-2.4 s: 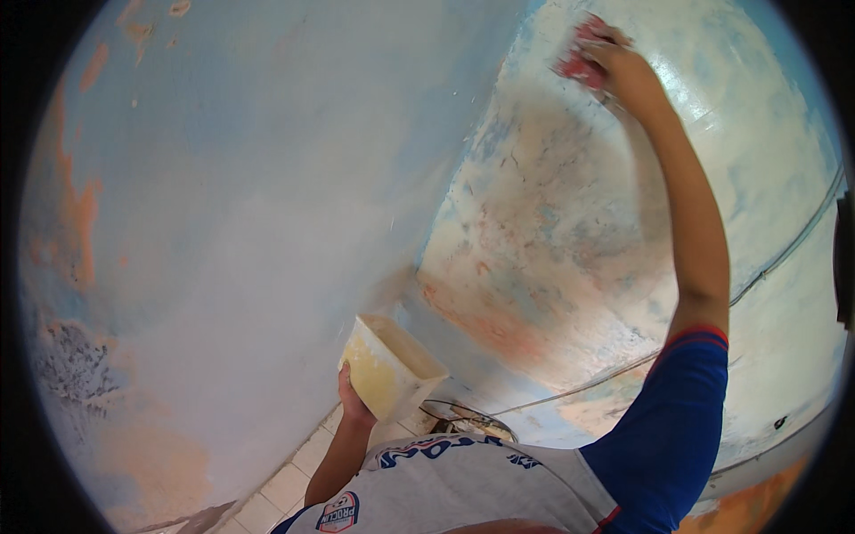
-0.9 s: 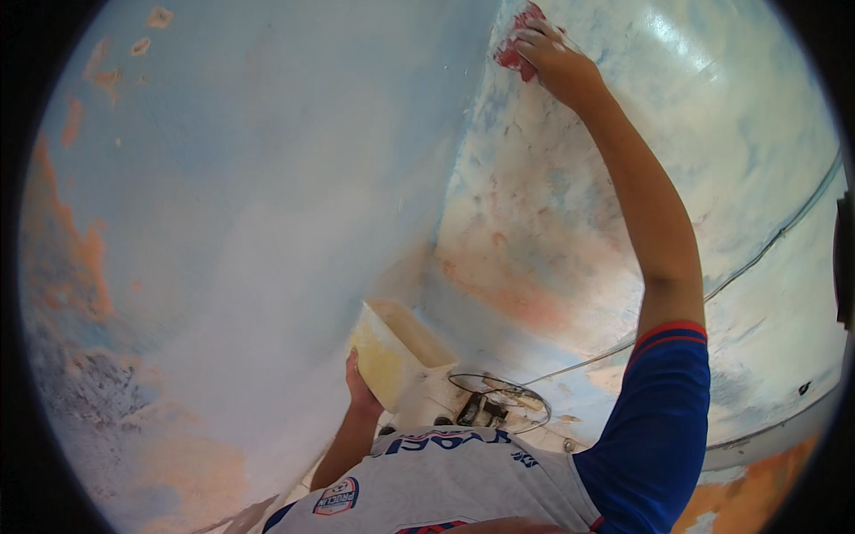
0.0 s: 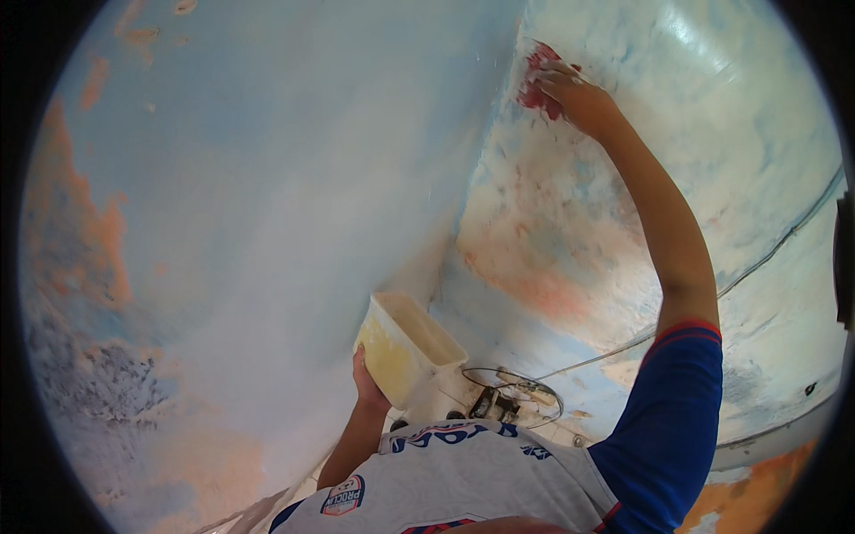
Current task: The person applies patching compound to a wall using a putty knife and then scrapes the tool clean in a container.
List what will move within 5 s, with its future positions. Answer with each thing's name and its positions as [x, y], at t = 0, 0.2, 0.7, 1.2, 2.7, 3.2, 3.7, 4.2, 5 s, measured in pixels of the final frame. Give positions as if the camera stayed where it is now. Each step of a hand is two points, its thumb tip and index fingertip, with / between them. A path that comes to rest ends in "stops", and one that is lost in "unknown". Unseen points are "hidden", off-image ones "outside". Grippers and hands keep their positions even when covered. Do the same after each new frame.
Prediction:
red putty scraper: [541, 79] [540, 71] [549, 74] [573, 46] [505, 153] outside outside outside hidden
cream rectangular plastic tub: [407, 348] [410, 352] [417, 349] [417, 349] [441, 350] [445, 329] [463, 306] [459, 306] [455, 337]
left hand: [361, 345]/[389, 329] [367, 348]/[397, 334] [370, 342]/[401, 329] [371, 342]/[403, 330] [396, 343]/[425, 330] [401, 323]/[429, 309] [420, 298]/[449, 286] [417, 295]/[446, 284] [417, 319]/[447, 311]
right hand: [560, 100]/[542, 82] [558, 97]/[540, 76] [557, 104]/[538, 77] [578, 66]/[567, 57] [522, 166]/[508, 147] outside unknown

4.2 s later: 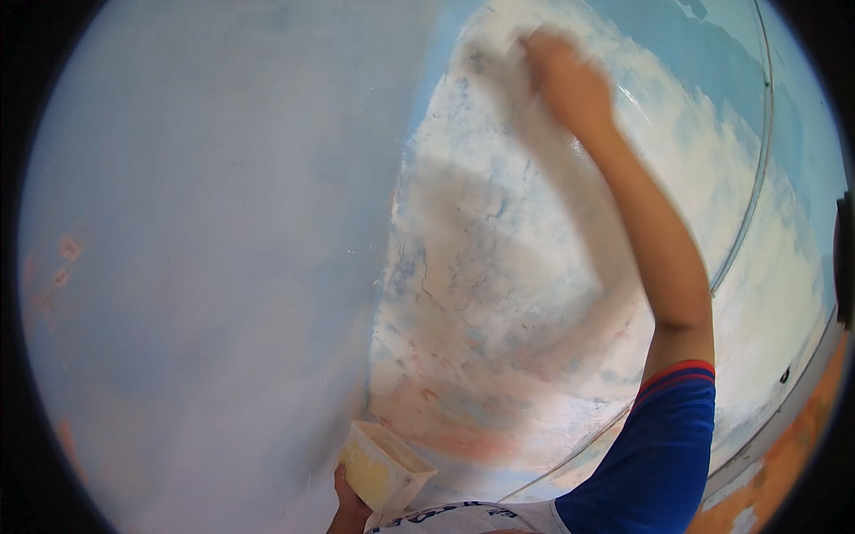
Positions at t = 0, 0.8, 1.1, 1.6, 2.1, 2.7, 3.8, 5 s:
red putty scraper: [526, 47] [651, 72] [475, 350] [579, 220] [579, 193] [577, 146] [491, 13] [453, 177]
cream rectangular plastic tub: [385, 469] [387, 497] [389, 505] [384, 515] [387, 519] [391, 524] [383, 494] [358, 523]
left hand: [342, 463]/[368, 450] [346, 485]/[374, 474] [348, 494]/[377, 485] [341, 503]/[371, 494] [343, 507]/[372, 499] [349, 514]/[381, 504] [340, 492]/[364, 476] [313, 520]/[338, 505]
right hand: [536, 68]/[517, 45] [656, 78]/[655, 64] [505, 340]/[484, 319] [587, 256]/[591, 228] [726, 128]/[722, 118] [585, 177]/[577, 158] [517, 32]/[518, 29] [464, 197]/[456, 172]

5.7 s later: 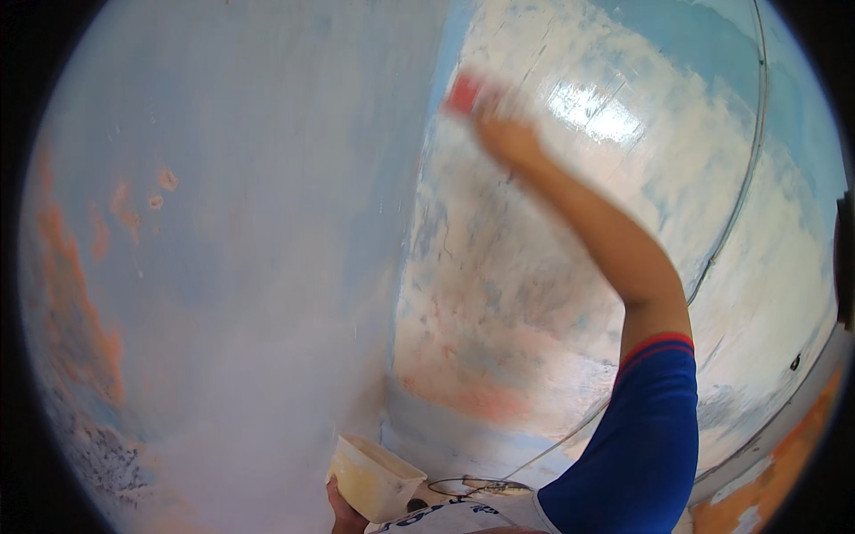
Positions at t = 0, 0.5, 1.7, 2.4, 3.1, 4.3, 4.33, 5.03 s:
red putty scraper: [474, 97] [555, 3] hidden [659, 89] hidden [503, 73] [531, 34] [581, 14]
cream rectangular plastic tub: [375, 478] hidden [396, 473] [401, 479] [393, 477] [400, 450] stops
right hand: [478, 117]/[477, 92] [572, 21]/[574, 8] [610, 52]/[608, 38] [662, 114]/[668, 98] [640, 75]/[642, 53] [536, 118]/[537, 98] [556, 94]/[555, 74] [594, 42]/[593, 36]

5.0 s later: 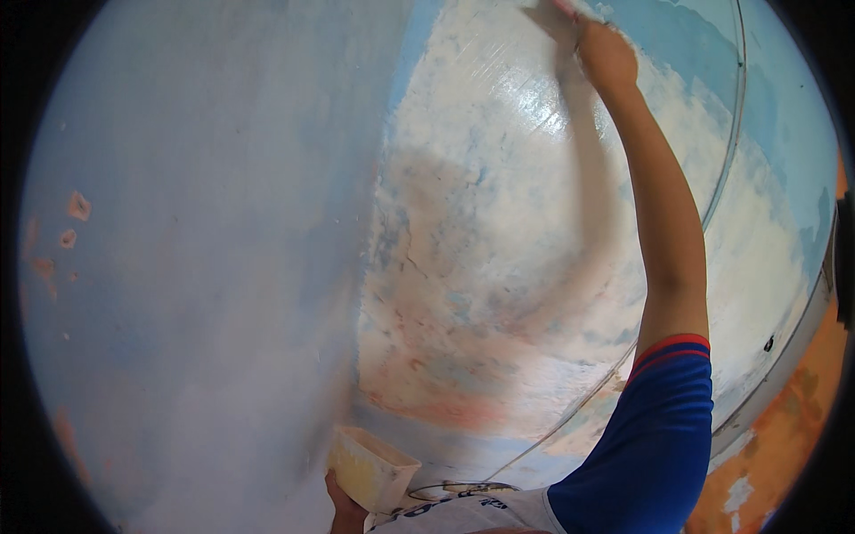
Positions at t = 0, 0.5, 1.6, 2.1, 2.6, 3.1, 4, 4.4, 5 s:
red putty scraper: [564, 8] [481, 4] [383, 207] [440, 219] [483, 66] [460, 138] [421, 271] [559, 45] [587, 26]
cream rectangular plastic tub: [373, 469] [373, 469] hidden [360, 490] [352, 489] [358, 488] [356, 489] [362, 498] [354, 500]
right hand: [575, 38]/[574, 32] [499, 44]/[493, 34] [425, 188]/[409, 170] [472, 226]/[464, 199] [500, 100]/[506, 70] [554, 41]/[555, 28] [462, 269]/[449, 243] [565, 74]/[569, 60] [583, 48]/[584, 44]

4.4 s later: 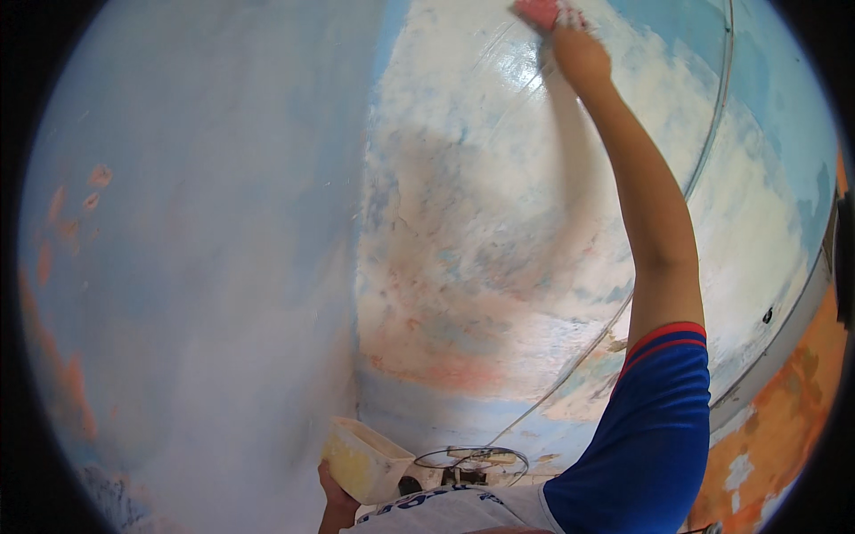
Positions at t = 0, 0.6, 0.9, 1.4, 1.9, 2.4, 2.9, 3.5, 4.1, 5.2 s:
red putty scraper: [541, 12] outside [422, 186] [589, 46] [420, 379] [471, 421] [558, 479] outside outside [740, 506]
cream rectangular plastic tub: [366, 459] [358, 461] [368, 460] [371, 470] [375, 485] [401, 442] [471, 481] [509, 532] outside outside
left hand: [326, 457]/[349, 443] [318, 461]/[340, 445] [327, 458]/[351, 442] [326, 470]/[349, 454] [334, 481]/[358, 465] [350, 443]/[377, 425] [427, 484]/[449, 466] outside/[495, 519] outside [654, 532]/[658, 531]
right hand: [548, 39]/[553, 26] [564, 14]/[567, 10] [456, 195]/[443, 180] [589, 79]/[592, 47] [427, 393]/[424, 382] [476, 429]/[475, 414] [545, 475]/[543, 466] [568, 525]/[564, 518] outside [719, 523]/[715, 519]

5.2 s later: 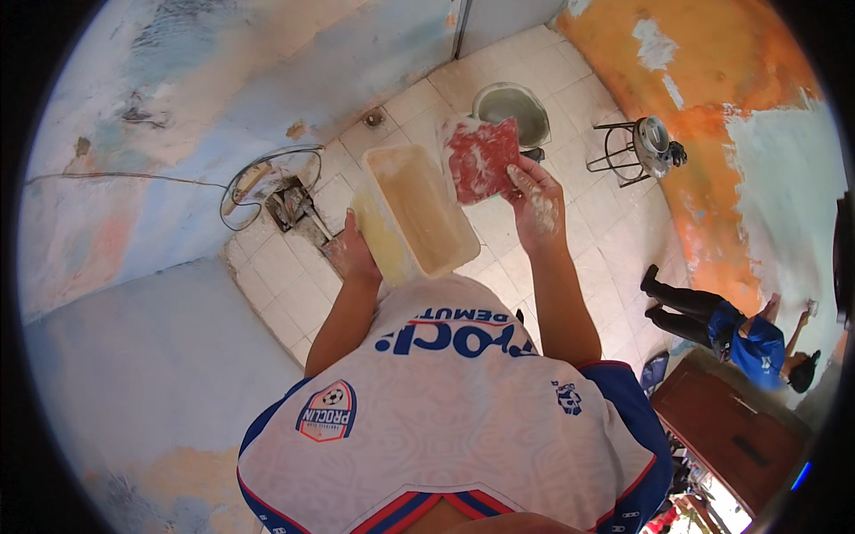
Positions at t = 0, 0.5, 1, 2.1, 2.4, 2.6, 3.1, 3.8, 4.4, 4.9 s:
red putty scraper: [481, 159] [541, 85] [524, 102] [506, 108] stops
cream rectangular plastic tub: [415, 214] [448, 145] [481, 166] [494, 195] [498, 205] [500, 200] [499, 206] [494, 210] [487, 240] [501, 219]
left hand: [353, 210]/[386, 193] [392, 136]/[423, 123] [464, 144]/[477, 137] [477, 181]/[486, 172] [480, 192]/[489, 184] [481, 191]/[491, 180] [481, 191]/[488, 182] [490, 195]/[486, 188] [472, 227]/[480, 213] [466, 213]/[473, 200]
right hand: [511, 172]/[505, 158] [554, 109]/[555, 106] [528, 114]/[527, 108] [512, 149]/[511, 146] [504, 152]/[504, 155] [506, 156]/[504, 156] [523, 155]/[524, 155] [514, 139]/[522, 148] [516, 145]/[518, 135] [530, 159]/[526, 156]

